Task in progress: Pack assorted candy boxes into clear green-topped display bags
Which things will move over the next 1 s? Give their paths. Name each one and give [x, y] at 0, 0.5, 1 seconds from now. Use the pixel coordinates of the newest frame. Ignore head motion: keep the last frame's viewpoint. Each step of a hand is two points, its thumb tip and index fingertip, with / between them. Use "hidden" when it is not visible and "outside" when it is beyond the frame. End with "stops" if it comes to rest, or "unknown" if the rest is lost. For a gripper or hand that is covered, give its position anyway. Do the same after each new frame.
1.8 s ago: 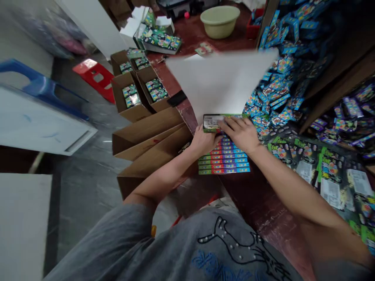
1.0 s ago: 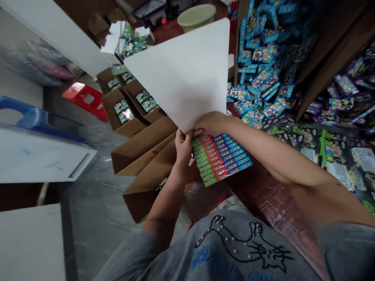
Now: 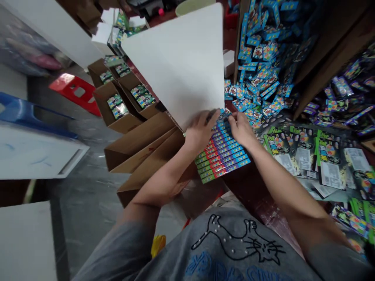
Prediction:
left hand: [214, 129]/[215, 115] [210, 128]/[218, 119] [211, 139]/[212, 125]
right hand: [229, 117]/[229, 118] [229, 128]/[227, 128] [223, 126]/[216, 117]

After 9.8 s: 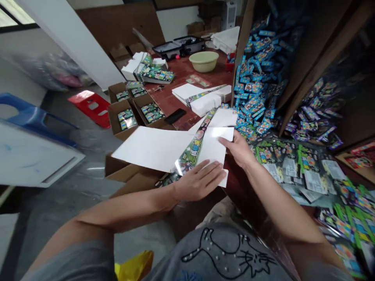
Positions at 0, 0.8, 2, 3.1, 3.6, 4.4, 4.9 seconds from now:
white folding display carton with printed sides: [193, 148] [243, 163] [238, 183] [226, 189] [189, 152] [202, 132] [201, 135]
clear green-topped display bag: hidden hidden hidden hidden hidden [276, 166] [280, 195]
left hand: [214, 187]/[229, 175] [205, 129]/[212, 127] [231, 181]/[233, 167] [216, 214]/[213, 211] unknown
right hand: [224, 135]/[224, 133] [265, 234]/[235, 232] [257, 194]/[270, 167] [232, 190]/[240, 181] [232, 192]/[234, 180] [284, 194]/[276, 187] [305, 197]/[305, 183]

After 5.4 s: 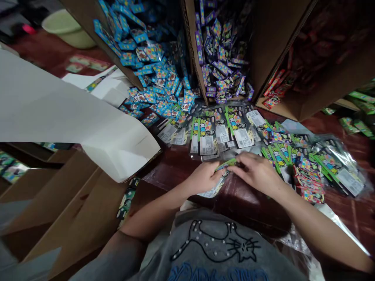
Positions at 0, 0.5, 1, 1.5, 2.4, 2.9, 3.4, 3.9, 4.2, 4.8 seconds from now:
clear green-topped display bag: [218, 176] [221, 169] [219, 167] [220, 176] [217, 167] [211, 164] stops
small blue candy box: hidden hidden hidden hidden hidden hidden [212, 133] [242, 178] stops
small purple candy box: hidden [263, 164] [263, 164] [263, 164] [263, 164] [259, 164] [270, 192] [278, 203] [275, 199] hidden
small red candy box: hidden hidden hidden hidden hidden hidden hidden hidden [313, 179] [290, 178]
left hand: [225, 171]/[223, 175] [220, 166]/[219, 171] [216, 164]/[217, 161] [223, 179]/[220, 182] [208, 158]/[208, 163] [203, 116]/[193, 108] [226, 143]/[226, 129] [287, 200]/[281, 169] [318, 189]/[310, 155] [282, 171]/[292, 178]
right hand: [231, 166]/[233, 165] [229, 164]/[230, 164] [231, 163]/[227, 161] [223, 169]/[228, 164] [235, 160]/[234, 158] [249, 164]/[268, 153] [276, 188]/[281, 193] [295, 171]/[299, 167] [347, 144]/[339, 141] [324, 126]/[338, 126]

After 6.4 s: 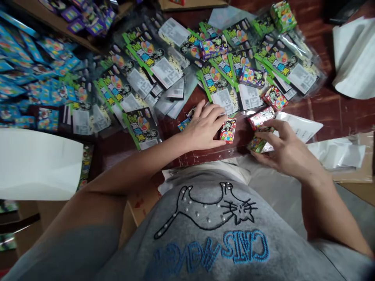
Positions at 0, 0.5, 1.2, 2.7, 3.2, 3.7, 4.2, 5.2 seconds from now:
clear green-topped display bag: [142, 128] [142, 128] [151, 157] [155, 154] [154, 157] [159, 159] [154, 155] [161, 147]
small blue candy box: [185, 123] [189, 131] [186, 106] [177, 136] [173, 142] [175, 141] [177, 138] hidden
small purple candy box: [204, 120] [195, 114] stops
small red candy box: [228, 130] [220, 131] [218, 128] stops
small green candy box: [260, 140] [230, 133] [224, 132] stops
left hand: [223, 144]/[230, 117] [191, 147]/[183, 109] [169, 165]/[155, 135] [171, 163]/[163, 135] [172, 160]/[167, 136] [170, 146]/[173, 139] [169, 169]/[163, 141] [174, 158]/[165, 130]
right hand: [251, 153]/[252, 137] [224, 149]/[220, 109] [180, 134]/[178, 135] [191, 154]/[172, 119] [187, 157]/[175, 138] [188, 161]/[175, 125] [184, 157]/[179, 125] [189, 160]/[181, 130]

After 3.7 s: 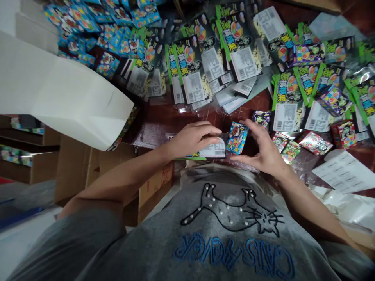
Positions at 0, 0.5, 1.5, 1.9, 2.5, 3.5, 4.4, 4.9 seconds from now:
clear green-topped display bag: [202, 147] [195, 140] [205, 135] [206, 137] [223, 137] [226, 140] [282, 144] [284, 150]
small purple candy box: [261, 119] [261, 119] [261, 119] [243, 141] hidden hidden hidden hidden
small red candy box: [279, 142] [279, 142] [279, 142] [278, 144] [278, 146] [257, 147] hidden hidden
small green candy box: [291, 151] [291, 151] [291, 151] [292, 152] [293, 152] [269, 149] [317, 116] hidden
left hand: [219, 138]/[221, 133] [201, 158]/[208, 130] [210, 150]/[217, 120] [212, 153]/[219, 122] [226, 156]/[237, 129] [231, 157]/[241, 129] [281, 133]/[292, 102] [283, 130]/[282, 125]
right hand: [233, 161]/[243, 122] [227, 154]/[241, 122] [231, 159]/[237, 127] [246, 155]/[237, 134] [262, 166]/[279, 136] [263, 162]/[269, 136] [304, 134]/[309, 110] [306, 143]/[316, 127]

